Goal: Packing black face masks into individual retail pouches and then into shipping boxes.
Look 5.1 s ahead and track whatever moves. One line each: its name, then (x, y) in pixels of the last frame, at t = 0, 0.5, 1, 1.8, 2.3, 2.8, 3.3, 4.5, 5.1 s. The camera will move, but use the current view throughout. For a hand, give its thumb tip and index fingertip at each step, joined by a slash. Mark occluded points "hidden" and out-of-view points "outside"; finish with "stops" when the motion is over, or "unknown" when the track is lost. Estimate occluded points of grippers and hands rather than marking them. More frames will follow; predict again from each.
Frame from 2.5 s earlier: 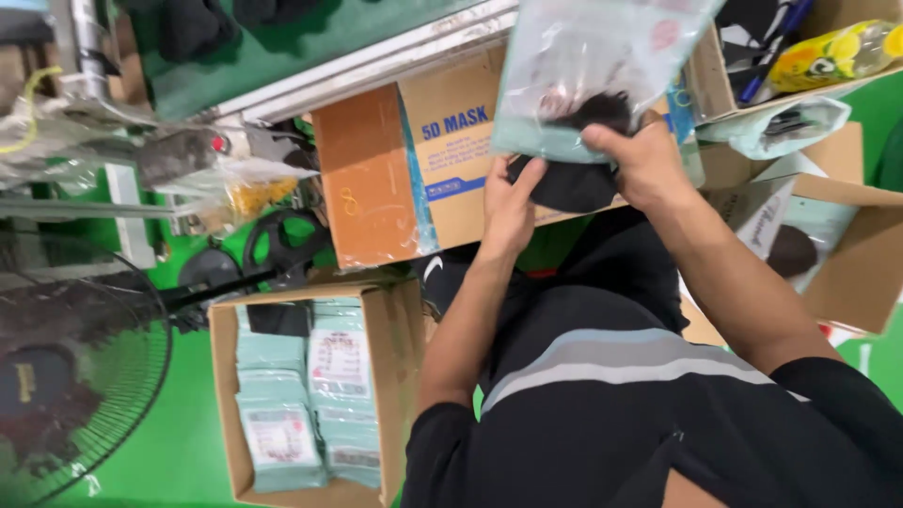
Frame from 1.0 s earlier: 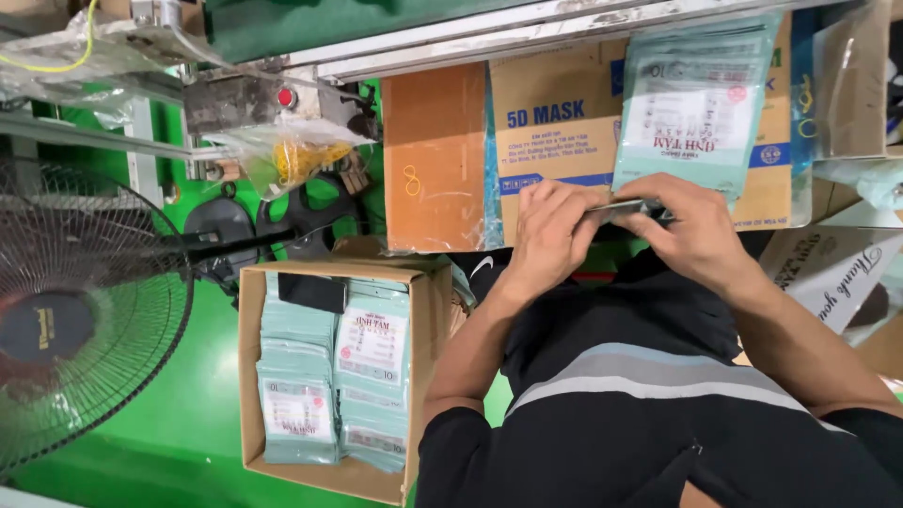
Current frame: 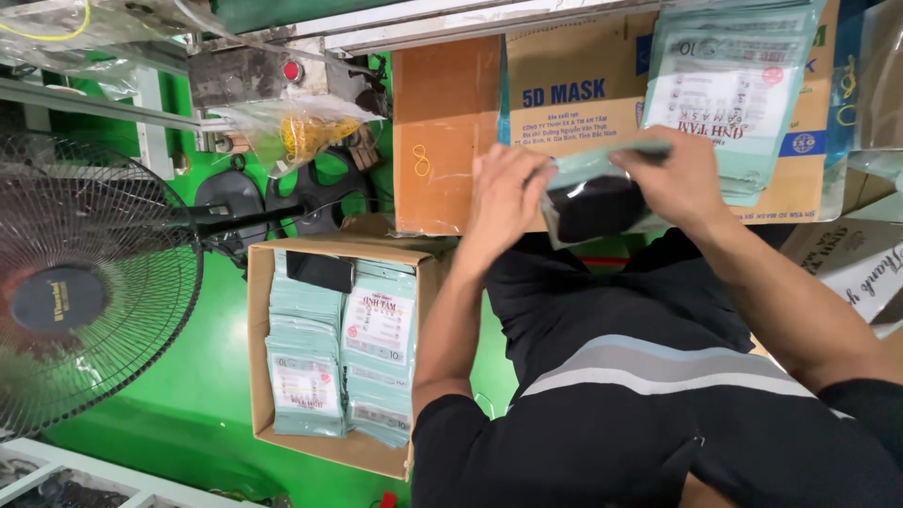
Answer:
mint-green retail pouch: (600, 195) (522, 123) (516, 96) (460, 101) stops
mint-green retail pouch: hidden hidden hidden hidden (727, 93) (727, 93) (732, 108) (754, 107) (751, 126)
stack of black masks: (597, 207) (520, 130) (514, 114) (463, 104) (458, 115) stops
stack of black masks: hidden hidden hidden (611, 113) (576, 120) (556, 123) (655, 155) (691, 195) (605, 179)
left hand: (548, 173)/(549, 167) outside unknown
right hand: (616, 157)/(619, 146) (520, 196)/(522, 132) (747, 122)/(791, 70) (606, 130)/(611, 106) (578, 162)/(603, 74) (620, 163)/(641, 112) (717, 169)/(719, 159) (774, 154)/(796, 97) (770, 151)/(832, 116)

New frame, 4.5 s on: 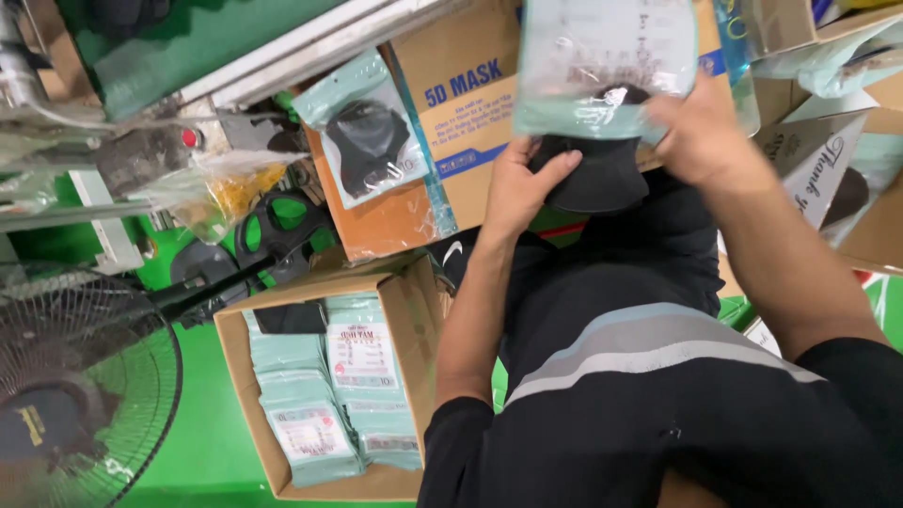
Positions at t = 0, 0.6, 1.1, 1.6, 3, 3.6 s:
mint-green retail pouch: (607, 63) (621, 77) (581, 79) (565, 60) (568, 179) (558, 189)
stack of black masks: (595, 155) (518, 162) (524, 151) (581, 143) (590, 180) (573, 193)
left hand: (574, 159)/(569, 129) (505, 174)/(497, 153) (508, 163)/(496, 135) (552, 145)/(557, 135) (549, 186)/(538, 168) (546, 197)/(541, 183)
right hand: (649, 98)/(658, 36) (659, 90)/(696, 44) (600, 129)/(593, 114) (606, 82)/(615, 75) (595, 188)/(611, 144) (571, 179)/(570, 167)

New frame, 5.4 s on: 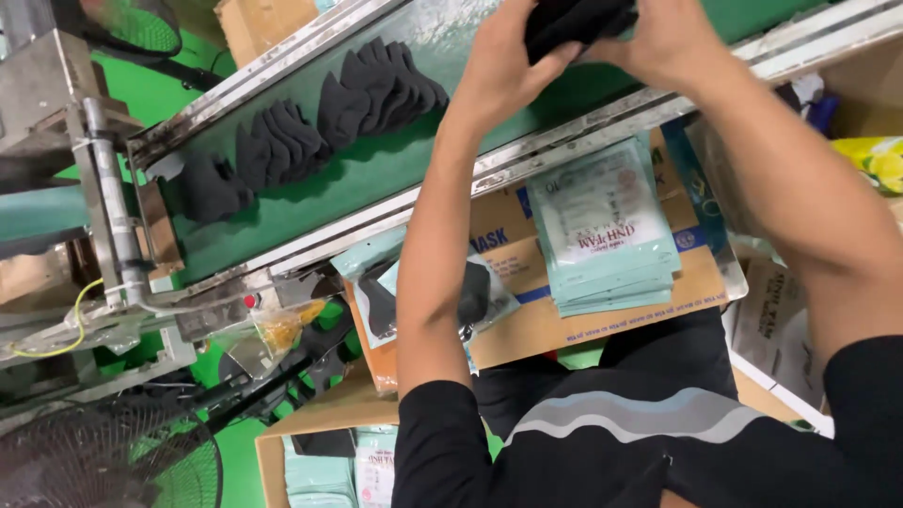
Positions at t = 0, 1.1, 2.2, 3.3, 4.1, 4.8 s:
mint-green retail pouch: (600, 212) (600, 212) (602, 239) (563, 296) (539, 441) (508, 441)
stack of black masks: (578, 21) (519, 248) (572, 290) (567, 300) (556, 414) (545, 415)
left hand: (564, 50)/outside (505, 272)/(502, 252) (535, 308)/(542, 279) (528, 332)/(538, 323) (530, 425)/(503, 402) (514, 410)/(507, 399)
right hand: (590, 54)/(605, 3) (657, 259)/(656, 242) (598, 287)/(598, 277) (560, 332)/(565, 293) (569, 384)/(563, 375) (558, 379)/(557, 378)

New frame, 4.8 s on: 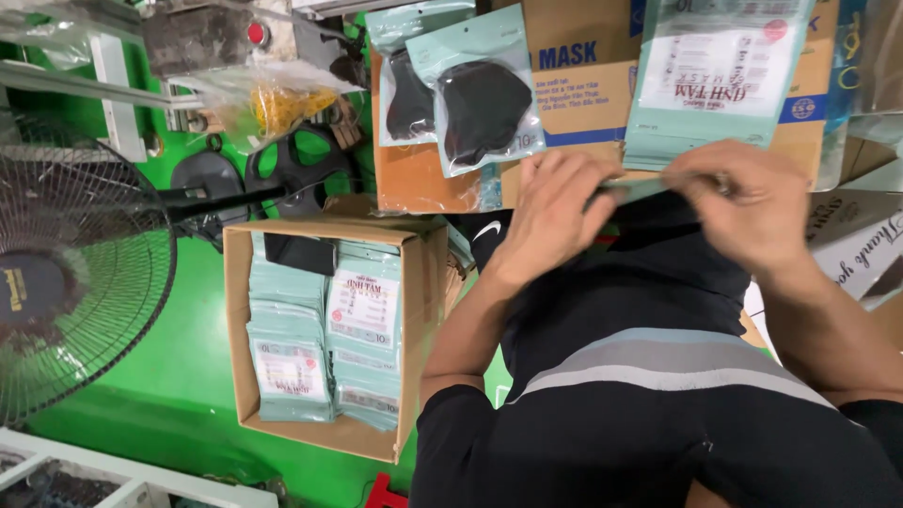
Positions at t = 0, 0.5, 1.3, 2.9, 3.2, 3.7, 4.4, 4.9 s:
mint-green retail pouch: (642, 190) (615, 187) (556, 46) (518, 90) stops
mint-green retail pouch: (717, 68) (717, 68) (717, 68) (717, 68) (673, 95) (694, 67) (693, 67) (740, 71)
stack of black masks: (649, 209) (619, 200) (551, 71) (523, 104) stops
stack of black masks: hidden hidden hidden (469, 39) (511, 68) (670, 121) (673, 154) (721, 79)
left hand: (617, 196)/(619, 177) (558, 176)/(558, 163) outside (500, 13)/outside (497, 92)/(419, 22) (633, 134)/(641, 125) (635, 150)/(629, 124) (602, 121)/(632, 111)
right hand: (671, 176)/(674, 172) (651, 143)/(653, 139) (567, 105)/(588, 29) (712, 105)/(718, 87) (708, 137)/(706, 123) (701, 128)/(714, 118) (696, 129)/(724, 69) (665, 143)/(682, 105)

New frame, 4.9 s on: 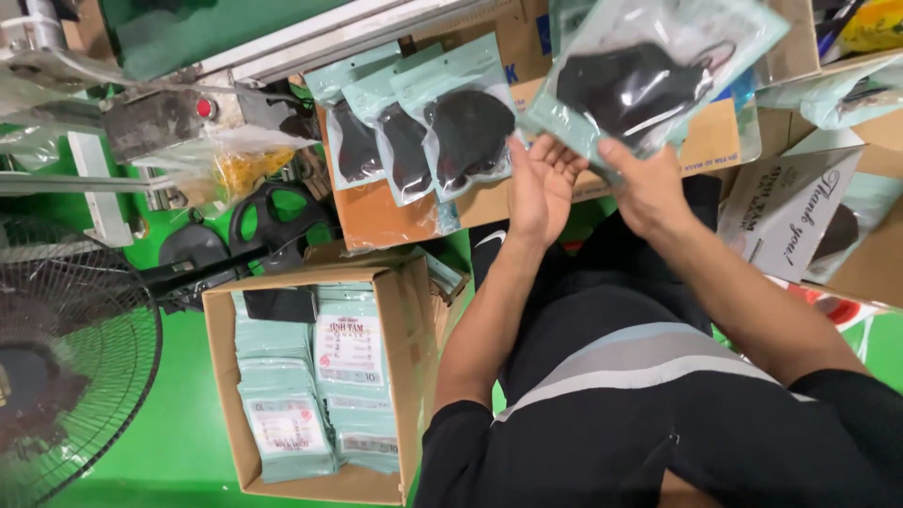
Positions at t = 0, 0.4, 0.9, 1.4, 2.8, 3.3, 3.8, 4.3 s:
mint-green retail pouch: (649, 78) (605, 163) (580, 209) (588, 207) (582, 203) (574, 204) (548, 194) (480, 88)
stack of black masks: (632, 87) (613, 169) (582, 227) (589, 228) (580, 219) (570, 223) (544, 210) (481, 94)
left hand: (542, 140)/(567, 127) (564, 177)/(565, 161) (566, 218)/(561, 195) (568, 223)/(565, 201) (529, 224)/(523, 207) (534, 217)/(534, 200) (517, 182)/(510, 173) outside
right hand: (599, 149)/(607, 114) (620, 209)/(640, 162) (603, 194)/(603, 191) (607, 194)/(606, 185) (607, 180)/(613, 180) (583, 192)/(579, 184) (559, 165)/(556, 157) (481, 164)/(488, 94)

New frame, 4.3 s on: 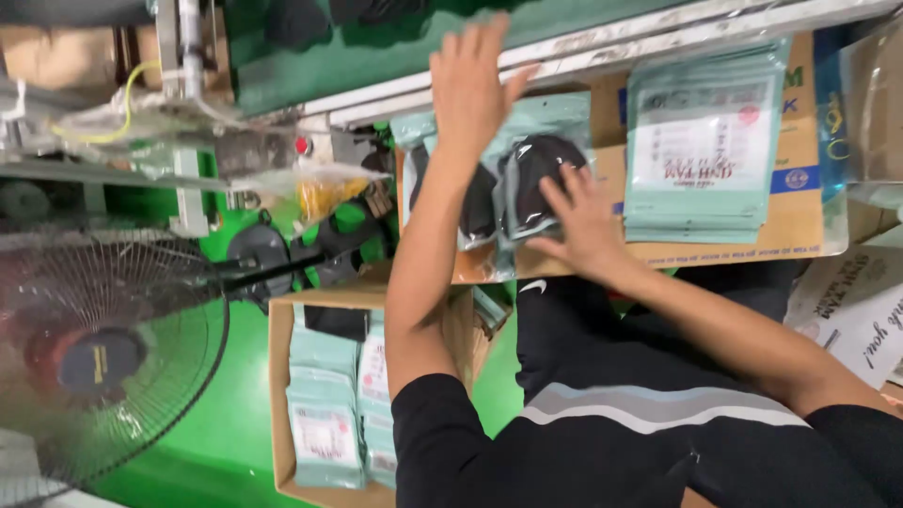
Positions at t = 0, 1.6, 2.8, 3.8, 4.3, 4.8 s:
mint-green retail pouch: (703, 138) (703, 138) (678, 197) (696, 223) (682, 314) (659, 333)
stack of black masks: hidden (608, 89) (651, 259) (686, 242) (683, 335) (663, 358)
left hand: (533, 67)/(502, 15) (575, 66)/(553, 62) (621, 251)/(620, 230) (592, 265)/(628, 253) (671, 352)/(661, 313) (645, 350)/(644, 338)

